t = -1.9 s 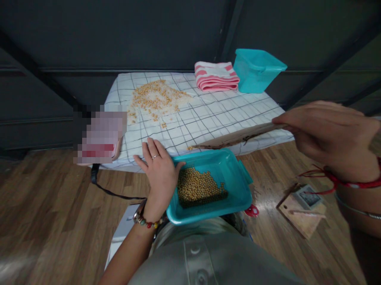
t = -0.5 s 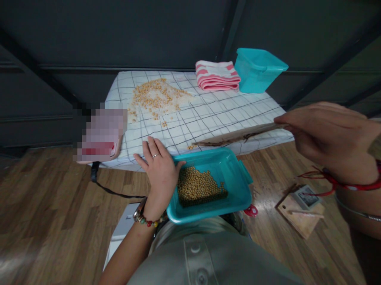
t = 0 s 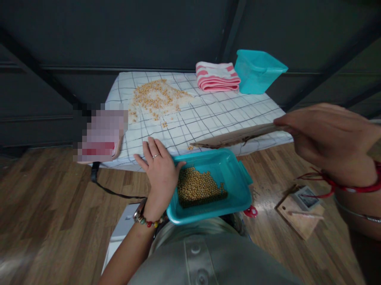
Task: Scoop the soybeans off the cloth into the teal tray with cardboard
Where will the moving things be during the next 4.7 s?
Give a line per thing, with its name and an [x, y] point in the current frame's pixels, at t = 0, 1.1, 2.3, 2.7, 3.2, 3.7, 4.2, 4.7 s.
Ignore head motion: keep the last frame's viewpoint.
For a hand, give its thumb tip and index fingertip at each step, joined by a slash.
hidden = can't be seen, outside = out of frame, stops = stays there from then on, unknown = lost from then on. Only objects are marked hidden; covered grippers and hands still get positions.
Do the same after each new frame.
brown cardboard piece: [245, 135] [249, 141] [236, 131] [210, 109] [222, 118] [198, 103] [206, 111] [229, 128]
right hand: [293, 129]/[272, 128] [296, 131]/[274, 131] [280, 123]/[260, 123] [239, 105]/[221, 105] [254, 113]/[234, 114] [228, 101]/[208, 99] [235, 104]/[217, 106] [265, 121]/[244, 122]

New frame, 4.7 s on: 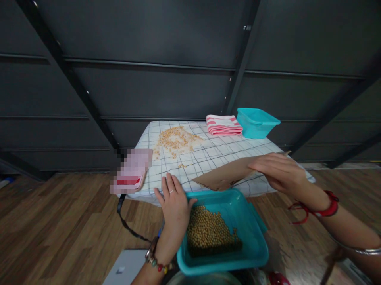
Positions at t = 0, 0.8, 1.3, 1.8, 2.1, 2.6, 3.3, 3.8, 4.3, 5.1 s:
brown cardboard piece: [235, 172] [223, 158] [232, 168] [237, 173] [242, 173] [209, 155] [214, 161] [222, 164] [231, 171] [227, 168]
right hand: [264, 168]/[246, 168] [251, 156]/[233, 154] [261, 164]/[247, 164] [264, 165]/[248, 168] [275, 161]/[259, 163] [232, 151]/[217, 150] [237, 154]/[224, 156] [245, 158]/[230, 160] [257, 167]/[242, 167] [253, 168]/[239, 168]

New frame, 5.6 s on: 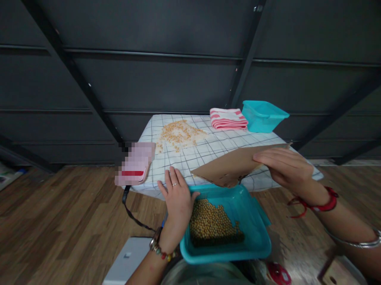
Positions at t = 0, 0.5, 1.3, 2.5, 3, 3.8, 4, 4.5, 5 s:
brown cardboard piece: [237, 165] [242, 170] [244, 176] [232, 166] [214, 140] [216, 149] [211, 148] [204, 137] [218, 119]
right hand: [269, 162]/[251, 162] [276, 169]/[258, 168] [279, 174]/[261, 172] [260, 168]/[242, 169] [228, 145]/[214, 144] [239, 146]/[221, 147] [228, 150]/[215, 150] [211, 141]/[204, 140] [223, 119]/[216, 114]

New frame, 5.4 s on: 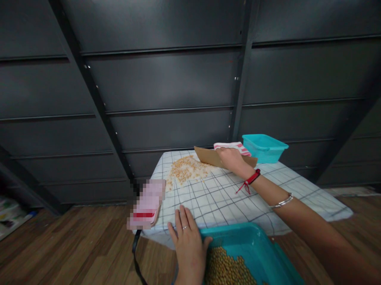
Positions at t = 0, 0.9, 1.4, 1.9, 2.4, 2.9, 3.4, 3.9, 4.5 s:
brown cardboard piece: [221, 158] [216, 157] [213, 159] [215, 163] [210, 159] [205, 163] [208, 170] [211, 173] [214, 175]
right hand: [221, 155]/[218, 154] [215, 153]/[214, 153] [213, 152]/[211, 151] [212, 161]/[210, 161] [209, 157]/[206, 155] [208, 163]/[203, 162] [216, 171]/[209, 171] [222, 172]/[213, 174] [223, 177]/[216, 177]

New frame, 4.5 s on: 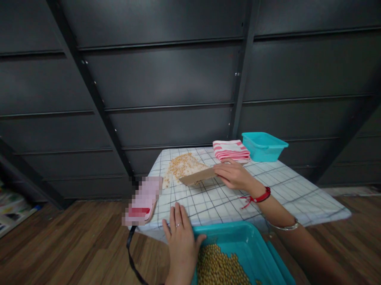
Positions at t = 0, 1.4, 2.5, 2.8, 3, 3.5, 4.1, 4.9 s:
brown cardboard piece: [210, 173] [223, 176] [222, 172] [215, 172] [219, 178] [220, 178] [223, 179] [227, 182]
right hand: [219, 174]/[212, 175] [241, 176]/[226, 177] [242, 173]/[227, 172] [232, 173]/[218, 173] [238, 177]/[223, 177] [239, 178]/[224, 178] [241, 179]/[226, 179] [248, 186]/[230, 183]

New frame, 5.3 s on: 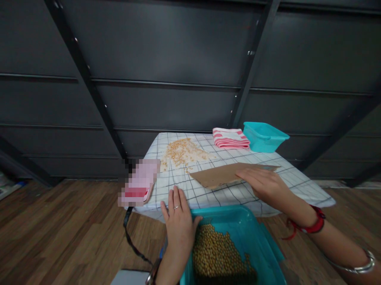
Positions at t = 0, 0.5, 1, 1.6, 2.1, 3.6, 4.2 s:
brown cardboard piece: [231, 174] [233, 174] [239, 169] [243, 172] [250, 183] [252, 177] [253, 184]
right hand: [253, 177]/[235, 176] [259, 178]/[241, 175] [265, 176]/[248, 173] [270, 179]/[252, 175] [281, 192]/[258, 186] [281, 181]/[261, 177] [284, 188]/[263, 183]

